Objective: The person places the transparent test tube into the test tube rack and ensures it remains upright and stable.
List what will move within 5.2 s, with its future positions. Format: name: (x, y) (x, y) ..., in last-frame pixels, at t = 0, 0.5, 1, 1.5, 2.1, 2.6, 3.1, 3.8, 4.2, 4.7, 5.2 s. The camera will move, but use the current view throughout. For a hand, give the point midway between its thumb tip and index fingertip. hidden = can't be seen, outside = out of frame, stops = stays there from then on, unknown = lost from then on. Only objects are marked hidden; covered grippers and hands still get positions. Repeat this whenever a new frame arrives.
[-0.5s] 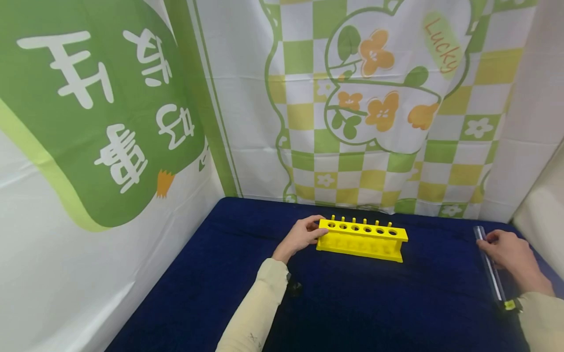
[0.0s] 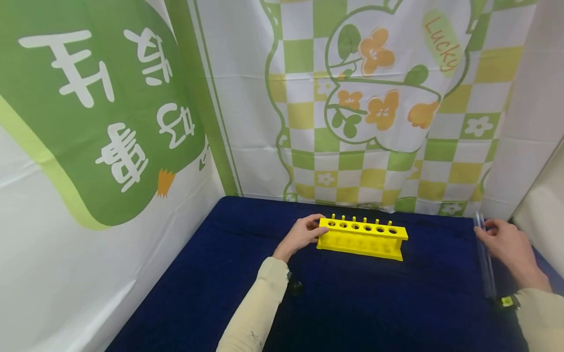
transparent test tube: (485, 256) (475, 252) (465, 239) (461, 235) (455, 231) (442, 224) (433, 215) (417, 206) (407, 204) (399, 207) (394, 217)
right hand: (470, 227) (459, 217) (454, 210) (452, 206) (452, 202) (440, 198) (430, 189) (416, 181) (406, 181) (398, 183) (390, 191)

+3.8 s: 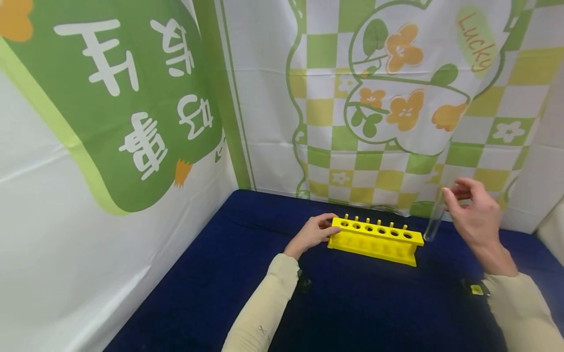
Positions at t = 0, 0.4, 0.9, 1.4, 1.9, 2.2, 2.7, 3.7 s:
transparent test tube: (437, 211) (426, 209) (418, 211) (411, 221) (410, 223) (411, 224) (409, 227) hidden
right hand: (438, 186) (427, 185) (418, 187) (408, 195) (408, 200) (407, 202) (406, 208) unknown

